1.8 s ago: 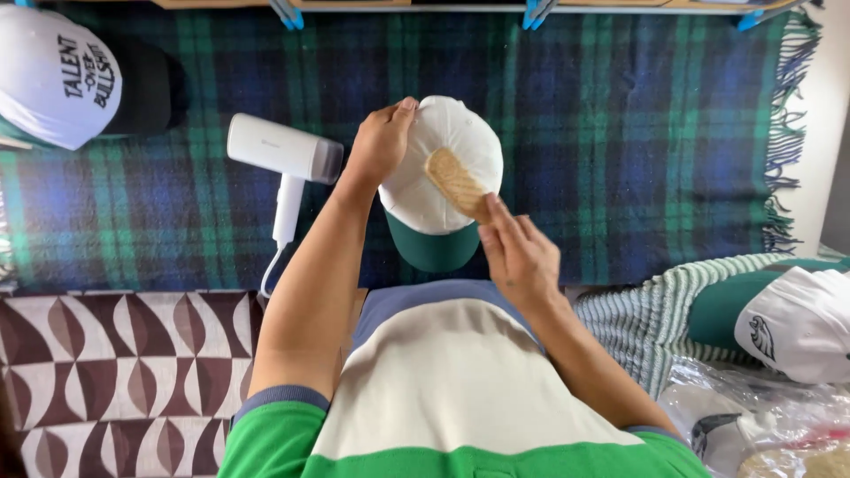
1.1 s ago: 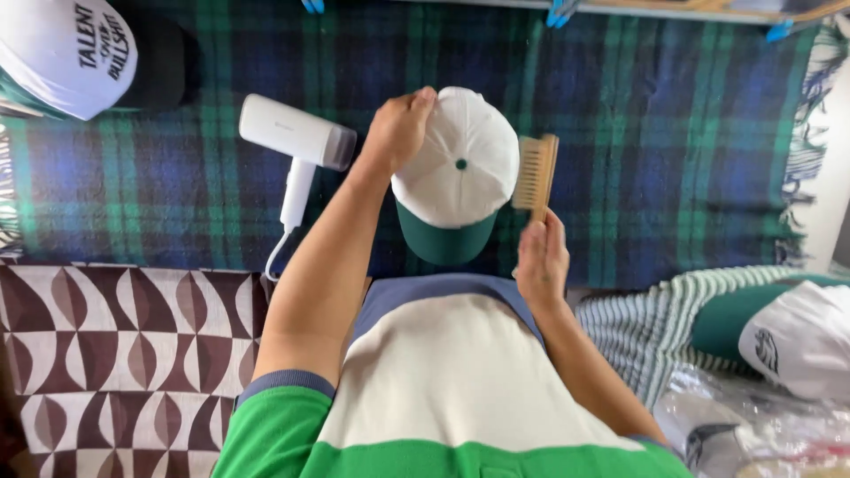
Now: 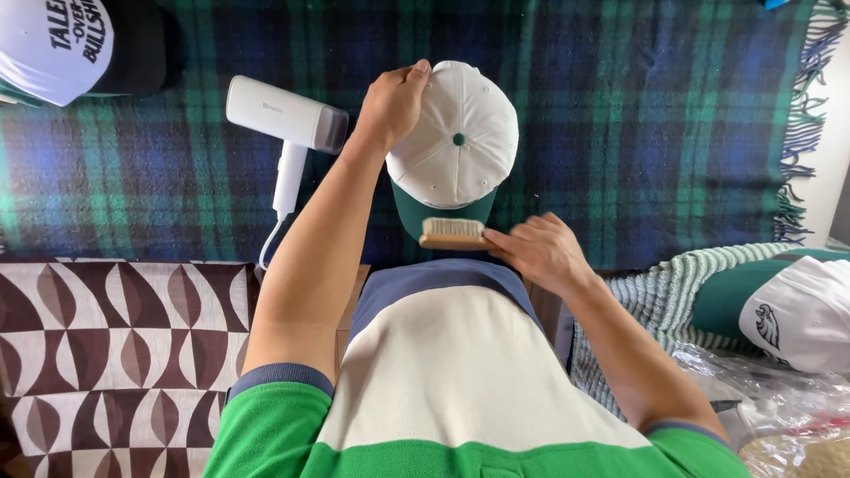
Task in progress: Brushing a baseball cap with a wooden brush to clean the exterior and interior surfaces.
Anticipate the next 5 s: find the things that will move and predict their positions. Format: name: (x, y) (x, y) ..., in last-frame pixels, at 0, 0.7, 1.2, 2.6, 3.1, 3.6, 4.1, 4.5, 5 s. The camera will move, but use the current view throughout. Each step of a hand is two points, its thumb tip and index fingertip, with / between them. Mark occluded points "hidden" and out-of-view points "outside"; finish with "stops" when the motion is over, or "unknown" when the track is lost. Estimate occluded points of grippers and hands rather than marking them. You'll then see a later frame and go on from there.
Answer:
white cap with green brim: (450, 150) (429, 146) (447, 151) stops
wooden brush: (458, 235) (472, 124) (394, 52) (457, 114) (368, 158) (376, 167) (415, 102) (378, 95) (371, 183)
left hand: (421, 60)/(431, 100) (498, 167)/(494, 138) (386, 82)/(363, 69) (429, 145)/(427, 102) (365, 181)/(355, 162) (371, 195)/(365, 175) (384, 146)/(396, 102) (360, 113)/(358, 93) (373, 217)/(356, 191)
right hand: (491, 247)/(487, 231) (479, 189)/(488, 156) (514, 145)/(508, 135) (459, 55)/(454, 56) (445, 59)/(444, 62) (445, 53)/(449, 64) (482, 57)/(475, 52) (488, 65)/(474, 60) (489, 57)/(472, 57)

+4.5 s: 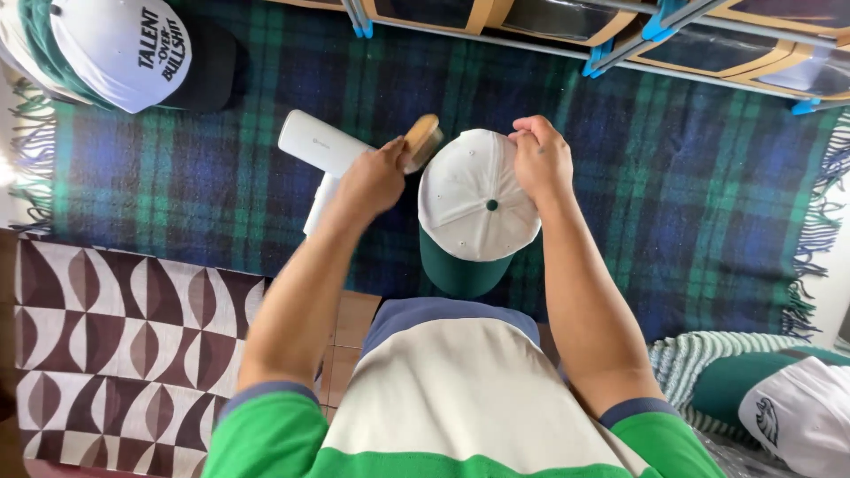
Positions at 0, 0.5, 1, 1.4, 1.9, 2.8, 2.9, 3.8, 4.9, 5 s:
white cap with green brim: (477, 211) (478, 206) (477, 205) (476, 202) (478, 199) (487, 191) (479, 198) (479, 202) (508, 104) (506, 105)
wooden brush: (420, 145) (402, 221) (422, 219) (448, 268) (453, 262) (449, 289) (495, 292) (585, 220) (590, 214) (590, 214)
left hand: (401, 159)/(402, 140) (399, 257)/(386, 229) (414, 253)/(404, 223) (416, 271)/(422, 263) (418, 265)/(421, 266) (417, 240)/(432, 242) (427, 249)/(431, 247) (426, 249)/(429, 252) (449, 61)/(455, 54) (448, 62)/(452, 57)
right hand: (527, 136)/(514, 128) (530, 131)/(513, 126) (526, 131)/(513, 126) (528, 128)/(513, 127) (528, 127)/(515, 129) (479, 308)/(477, 290) (519, 311)/(519, 296) (580, 241)/(583, 245) (591, 77)/(574, 74) (586, 78)/(574, 78)

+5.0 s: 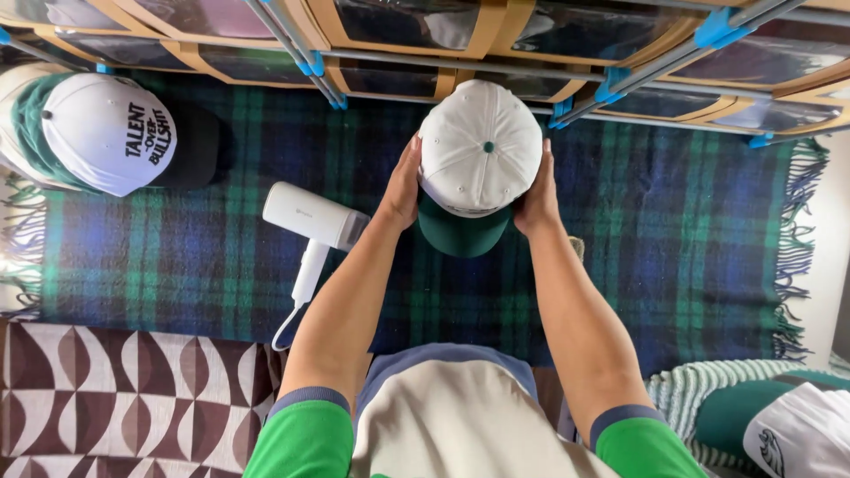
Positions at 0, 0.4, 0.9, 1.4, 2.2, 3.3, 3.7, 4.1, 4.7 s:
white cap with green brim: (478, 165) (478, 162) (478, 161) (479, 159) (447, 325) (457, 266) (466, 270) (475, 287) (478, 292)
wooden brush: (576, 247) (576, 247) (576, 247) (576, 247) (576, 247) (565, 297) (598, 236) (465, 262) (442, 259)
left hand: (418, 135)/(424, 125) (413, 143)/(416, 143) (416, 133)/(416, 142) (421, 128)/(419, 146) (394, 292)/(396, 292) (405, 264)/(388, 244) (423, 291)/(418, 268) (426, 295)/(420, 281) (437, 322)/(432, 304)
right hand: (548, 140)/(539, 136) (542, 144)/(532, 147) (543, 124)/(527, 138) (538, 125)/(525, 133) (512, 309)/(503, 304) (556, 246)/(563, 261) (571, 292)/(590, 290) (475, 317)/(479, 296) (457, 306)/(473, 300)

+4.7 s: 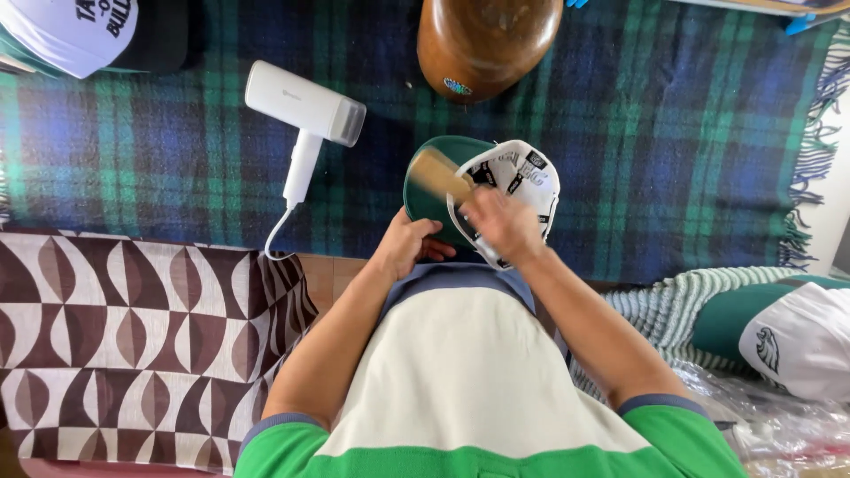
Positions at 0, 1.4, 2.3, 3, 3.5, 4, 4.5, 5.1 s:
wooden brush: (442, 178) (441, 178) (434, 199) (435, 191) (477, 148) (485, 148) (440, 188) (449, 167)
right hand: (460, 207)/(478, 202) (455, 207)/(479, 210) (451, 221)/(479, 214) (448, 213)/(478, 208) (476, 180)/(507, 189) (483, 178)/(510, 191) (458, 215)/(487, 212) (463, 192)/(488, 197)

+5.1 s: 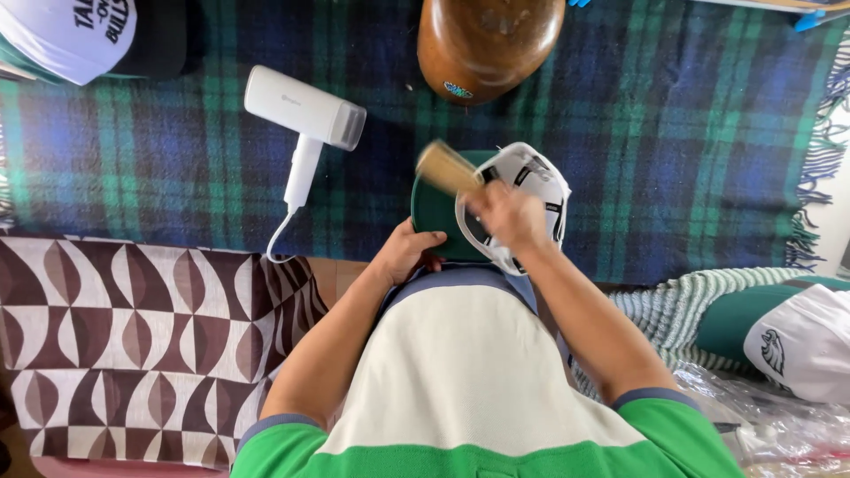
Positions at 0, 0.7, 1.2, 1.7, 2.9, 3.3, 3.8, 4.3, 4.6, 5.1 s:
white cap with green brim: (494, 202) (489, 193) (481, 201) (484, 203) (440, 157) (447, 147) (442, 150) (449, 159) stops
wooden brush: (452, 173) (452, 183) (507, 138) (472, 172) (509, 197) (474, 233) (468, 239) (517, 185) (506, 193) (526, 197)
left hand: (444, 237)/(439, 229) (443, 234)/(437, 224) (446, 242)/(438, 231) (441, 186)/(431, 178) (442, 206)/(429, 193) (433, 197)/(439, 208) (426, 194)/(433, 215) (442, 220)/(439, 213) (436, 227)/(439, 216) (432, 231)/(435, 224)
right hand: (466, 197)/(491, 202) (465, 213)/(491, 215) (502, 168)/(522, 183) (481, 199)/(509, 211) (509, 230)/(526, 238) (487, 257)/(509, 257) (481, 262)/(504, 260) (516, 219)/(533, 231) (507, 226)/(531, 237) (524, 231)/(544, 239)

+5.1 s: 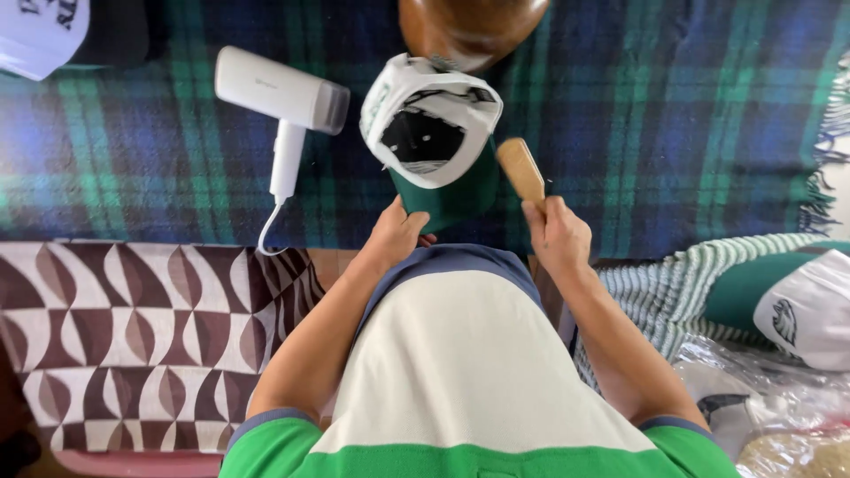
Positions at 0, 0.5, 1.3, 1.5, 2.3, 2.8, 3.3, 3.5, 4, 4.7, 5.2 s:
white cap with green brim: (434, 135) (438, 133) (475, 137) (475, 144) (474, 140) (471, 158) (475, 161) (475, 151) (477, 154) (458, 147) (455, 143)
wooden brush: (522, 173) (495, 192) (445, 173) (489, 159) (442, 181) (504, 119) (484, 151) (476, 166) (448, 177) (434, 185) (494, 164)
left hand: (424, 216)/(426, 207) (424, 216)/(428, 208) (452, 203)/(450, 195) (446, 210)/(444, 203) (442, 211)/(442, 209) (442, 225)/(441, 215) (412, 156)/(413, 128) (409, 152)/(409, 134) (420, 153)/(417, 141) (394, 145)/(405, 138) (398, 132)/(403, 127)
right hand: (521, 209)/(542, 216) (507, 222)/(527, 225) (462, 203)/(468, 192) (496, 194)/(508, 168) (458, 212)/(458, 191) (516, 163)/(520, 133) (487, 187)/(494, 162) (485, 198)/(494, 195) (476, 208)/(466, 185) (456, 219)/(455, 196) (509, 206)/(507, 177)

